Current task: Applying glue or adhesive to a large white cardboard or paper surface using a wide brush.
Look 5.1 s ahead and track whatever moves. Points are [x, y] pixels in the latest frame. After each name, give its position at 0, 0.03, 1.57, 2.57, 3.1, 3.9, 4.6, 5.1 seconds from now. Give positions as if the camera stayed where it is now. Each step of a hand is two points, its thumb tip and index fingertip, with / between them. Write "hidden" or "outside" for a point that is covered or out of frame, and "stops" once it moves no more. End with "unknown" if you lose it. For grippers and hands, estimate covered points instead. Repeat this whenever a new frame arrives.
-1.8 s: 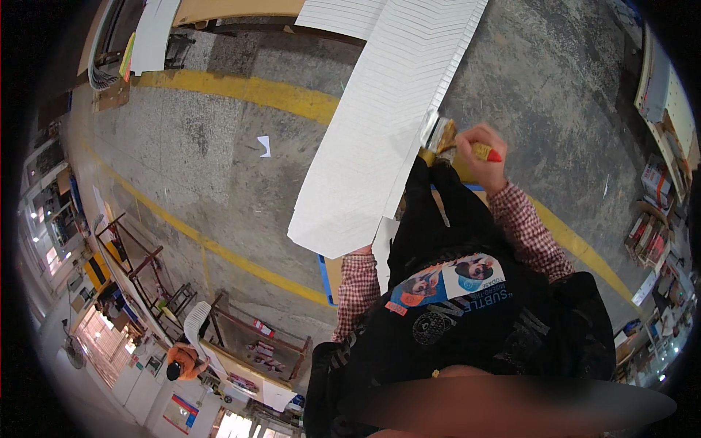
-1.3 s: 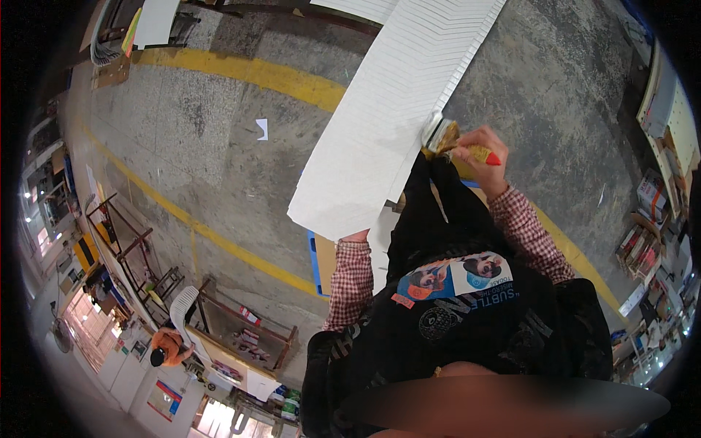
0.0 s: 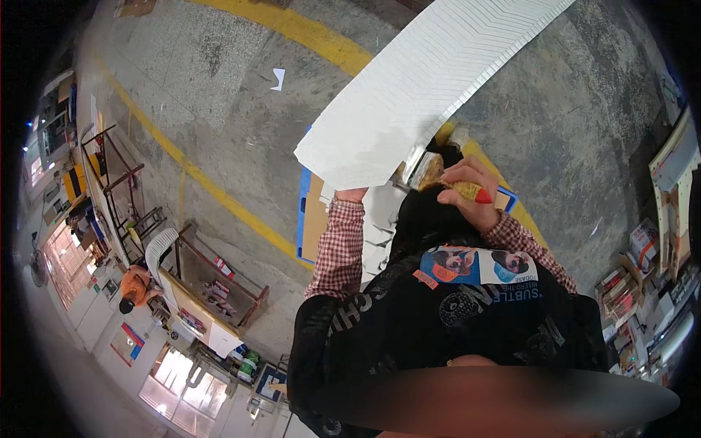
wide brush with yellow, red-tipped handle: [440, 180] [440, 182] [631, 113] hidden hidden hidden hidden hidden
left hand: [332, 152]/[352, 128] [340, 151]/[354, 128] [318, 64]/[319, 55] unknown
right hand: [437, 195]/[450, 177] [437, 202]/[449, 182] [654, 131]/[642, 116] unknown

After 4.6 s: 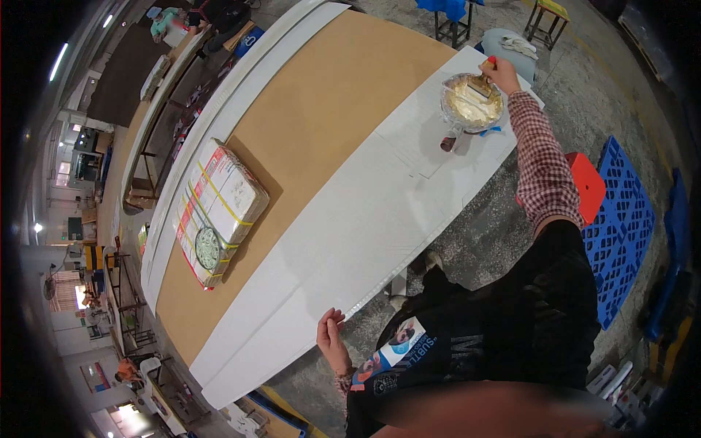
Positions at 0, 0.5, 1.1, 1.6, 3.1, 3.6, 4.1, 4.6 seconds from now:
wide brush with yellow, red-tipped handle: [483, 81] [492, 76] [543, 111] [362, 291] [337, 297] [361, 280] [374, 237] [348, 263]
left hand: [329, 320]/[333, 310] [326, 318]/[325, 310] [280, 309]/[268, 303] [265, 302]/[256, 294] stops
right hand: [478, 68]/[486, 69] [490, 59]/[494, 59] [567, 111]/[555, 107] [370, 291]/[372, 291] [342, 294]/[346, 294] [362, 280]/[368, 278] [373, 247]/[375, 246] [353, 262]/[357, 260]

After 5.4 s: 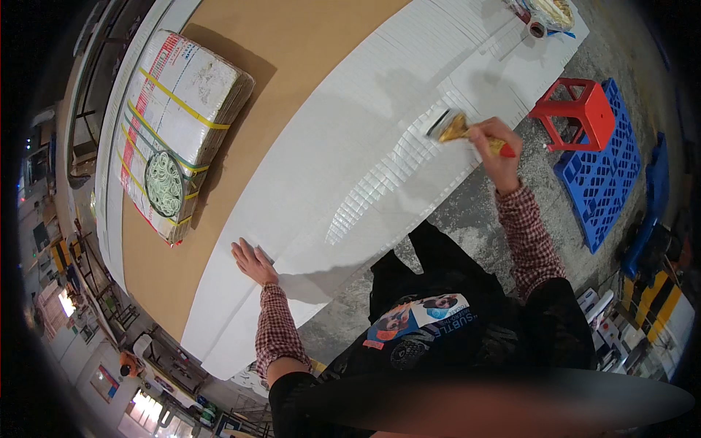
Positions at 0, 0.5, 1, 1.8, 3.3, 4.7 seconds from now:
wide brush with yellow, red-tipped handle: [466, 131] [474, 117] [483, 108] [492, 125] [486, 151] [455, 168]
right hand: [473, 128]/[476, 130] [485, 114]/[488, 121] [492, 109]/[492, 116] [507, 123]/[503, 128] [498, 148]/[498, 149] [461, 180]/[463, 180]

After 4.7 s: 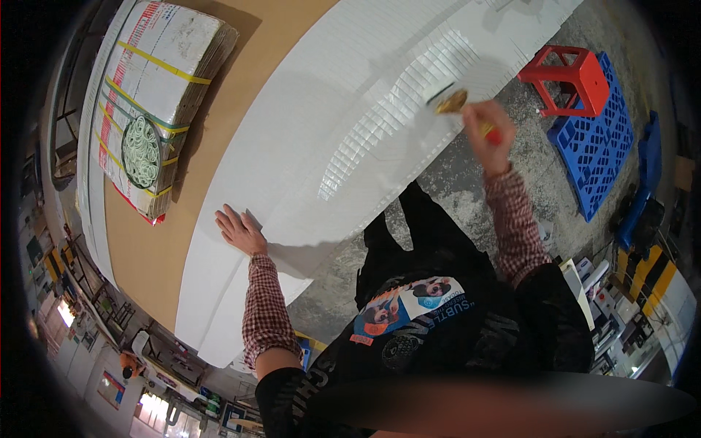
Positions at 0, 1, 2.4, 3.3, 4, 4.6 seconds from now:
wide brush with yellow, red-tipped handle: [460, 106] [453, 90] [410, 147] [440, 95] [393, 181] [353, 212]
right hand: [467, 118]/[469, 119] [467, 84]/[467, 88] [424, 151]/[426, 152] [452, 98]/[453, 101] [399, 191]/[401, 188] [360, 217]/[361, 213]

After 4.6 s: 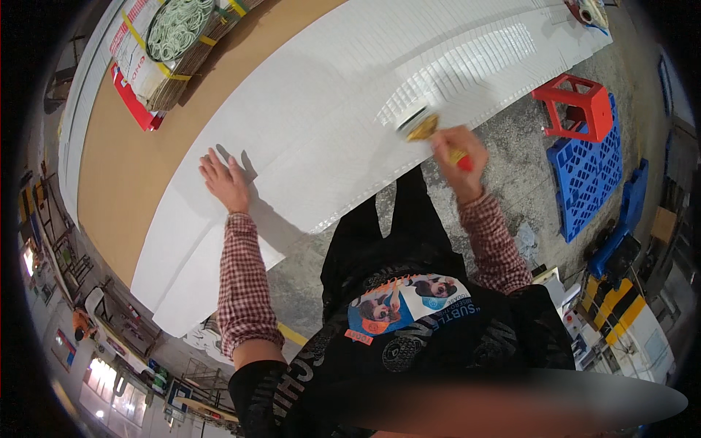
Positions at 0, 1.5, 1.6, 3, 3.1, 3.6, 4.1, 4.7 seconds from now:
wide brush with yellow, red-tipped handle: [430, 132] [434, 94] [422, 100] [387, 177] [407, 160] [436, 110] [393, 161] [372, 152]
left hand: [231, 158]/[212, 147] [239, 161]/[219, 151] [239, 161]/[219, 151] [213, 191]/[195, 182] stops
right hand: [438, 139]/[440, 136] [442, 106]/[443, 108] [429, 112]/[431, 114] [404, 168]/[408, 170] [415, 162]/[419, 164] [431, 125]/[433, 127] [389, 174]/[393, 173] [381, 155]/[385, 155]

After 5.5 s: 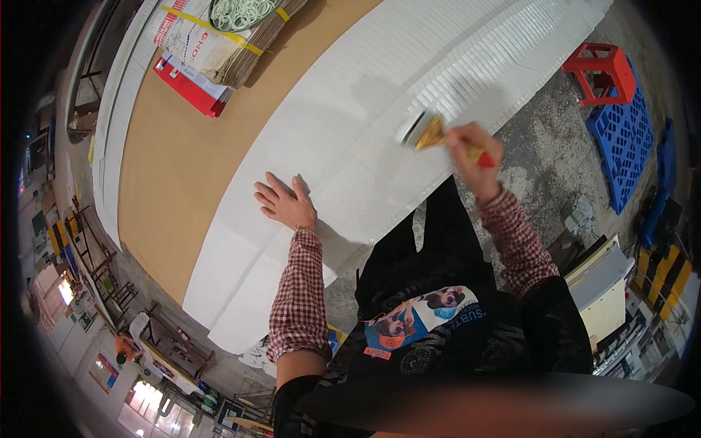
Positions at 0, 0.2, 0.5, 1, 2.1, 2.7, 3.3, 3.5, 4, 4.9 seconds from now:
wide brush with yellow, red-tipped handle: [441, 137] [438, 120] [444, 127] [460, 114] [465, 125] [419, 183] [466, 148] [488, 130] [487, 101] [400, 153]
right hand: [451, 136]/[453, 131] [449, 126]/[452, 124] [446, 140]/[451, 140] [467, 121]/[471, 121] [467, 132]/[467, 134] [432, 175]/[437, 175] [475, 154]/[478, 158] [492, 133]/[495, 137] [477, 118]/[482, 120] [411, 158]/[416, 159]

